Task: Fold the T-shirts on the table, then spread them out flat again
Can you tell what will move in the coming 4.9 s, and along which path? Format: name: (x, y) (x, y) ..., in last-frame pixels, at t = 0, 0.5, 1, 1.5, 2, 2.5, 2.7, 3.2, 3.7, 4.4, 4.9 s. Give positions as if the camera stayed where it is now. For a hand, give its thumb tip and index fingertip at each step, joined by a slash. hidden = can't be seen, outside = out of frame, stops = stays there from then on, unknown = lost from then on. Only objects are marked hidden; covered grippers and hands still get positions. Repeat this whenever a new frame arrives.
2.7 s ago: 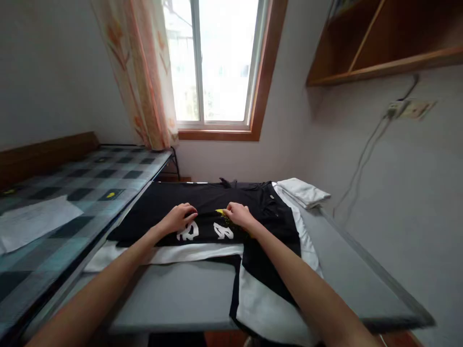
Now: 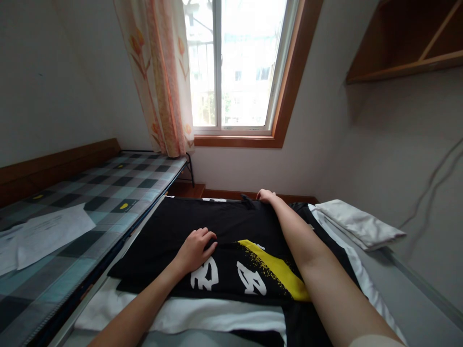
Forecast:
left hand: (216, 243)/(217, 242) (216, 243)/(216, 242) (217, 240)/(216, 237) (243, 210)/(243, 207) (240, 211)/(246, 204) (244, 208)/(246, 203) (246, 209)/(249, 206) (242, 210)/(247, 205) (244, 210)/(248, 206) (253, 218)/(250, 205) (249, 215)/(246, 203)
right hand: (260, 200)/(256, 200) (263, 197)/(257, 192) (279, 219)/(276, 216) (279, 214)/(279, 209) (282, 215)/(283, 209) (281, 216)/(285, 207) (271, 217)/(270, 212) (269, 225)/(267, 227) (268, 217)/(267, 223) (271, 220)/(277, 210) (271, 220)/(277, 211)

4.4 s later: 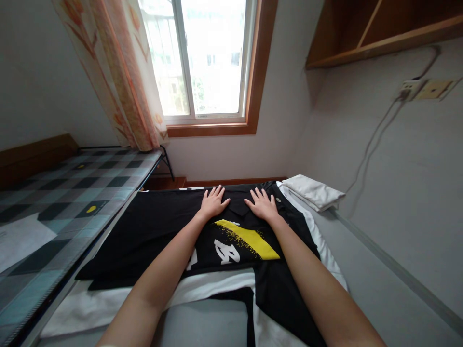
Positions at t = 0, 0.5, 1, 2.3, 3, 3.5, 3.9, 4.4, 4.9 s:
black T-shirt with yellow and white print: (203, 227) (202, 227) (201, 226) (202, 226) (202, 241) (200, 241) (205, 237) stops
left hand: (229, 200)/(227, 189) (225, 198)/(222, 187) (170, 197)/(170, 190) (122, 206)/(130, 202) (95, 256)/(110, 250) (150, 244)/(156, 232) (200, 239)/(201, 223) (143, 235)/(139, 221) (128, 226)/(129, 218)
right hand: (245, 199)/(251, 191) (246, 200)/(251, 191) (245, 199)/(251, 191) (266, 187)/(264, 187) (286, 223)/(281, 222) (244, 217)/(240, 214) (219, 224)/(223, 210) (261, 217)/(265, 205) (262, 217)/(265, 206)

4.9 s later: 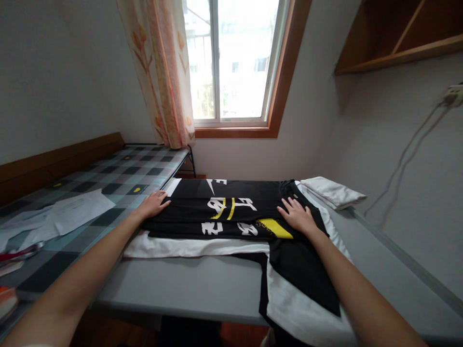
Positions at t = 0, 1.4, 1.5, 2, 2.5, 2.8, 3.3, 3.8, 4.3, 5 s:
black T-shirt with yellow and white print: (228, 217) (233, 216) (239, 217) (247, 217) stops

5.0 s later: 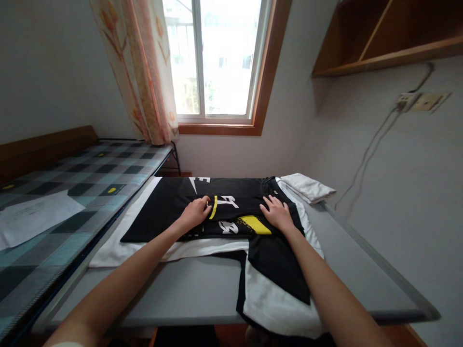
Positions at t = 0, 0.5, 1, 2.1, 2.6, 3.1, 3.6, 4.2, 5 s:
left hand: (208, 206)/(208, 203) (206, 223)/(196, 226) (202, 231)/(197, 228) (203, 223)/(201, 228) (177, 202)/(180, 197) (190, 210)/(186, 200) (189, 210)/(186, 200) (195, 217)/(194, 203) (202, 221)/(204, 207)
right hand: (261, 206)/(263, 198) (224, 210)/(221, 210) (206, 219)/(202, 217) (204, 217)/(199, 216) (205, 219)/(201, 221) (203, 202)/(209, 207) (207, 201)/(210, 202) unknown

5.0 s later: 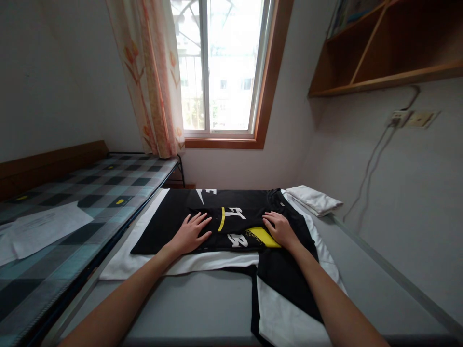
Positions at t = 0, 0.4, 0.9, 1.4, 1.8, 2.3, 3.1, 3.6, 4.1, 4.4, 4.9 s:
right hand: (264, 219)/(261, 217) (268, 219)/(264, 217) (269, 220)/(265, 218) (270, 220)/(266, 218) (271, 219)/(266, 217) (270, 219)/(266, 218) (270, 220)/(266, 219) (269, 220)/(265, 219) (269, 221)/(265, 220) (269, 221)/(265, 220) (290, 215)/(289, 214)

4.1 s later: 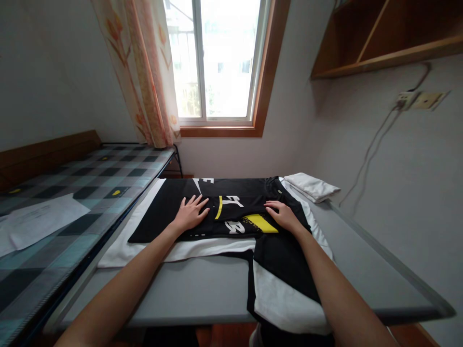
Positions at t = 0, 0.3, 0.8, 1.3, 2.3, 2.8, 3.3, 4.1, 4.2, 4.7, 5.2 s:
black T-shirt with yellow and white print: (233, 214) (233, 214) (233, 215) (234, 214) (234, 215) (234, 214) (234, 214) (217, 213) stops
left hand: (208, 210)/(209, 200) (215, 213)/(214, 201) (217, 214)/(215, 202) (215, 215)/(210, 208) (219, 206)/(218, 204) (222, 214)/(219, 203) (221, 214)/(218, 203) (237, 229)/(238, 217) (238, 235)/(242, 222) (232, 228)/(232, 229) (226, 229)/(231, 230)
right hand: (267, 208)/(263, 207) (267, 208)/(262, 207) (288, 202)/(287, 201) (284, 205)/(288, 206) (284, 206)/(288, 206) (278, 203)/(284, 203) (276, 208)/(282, 204) (236, 196)/(236, 191) (236, 198)/(235, 193) (236, 193)/(235, 191) (239, 221)/(236, 205)

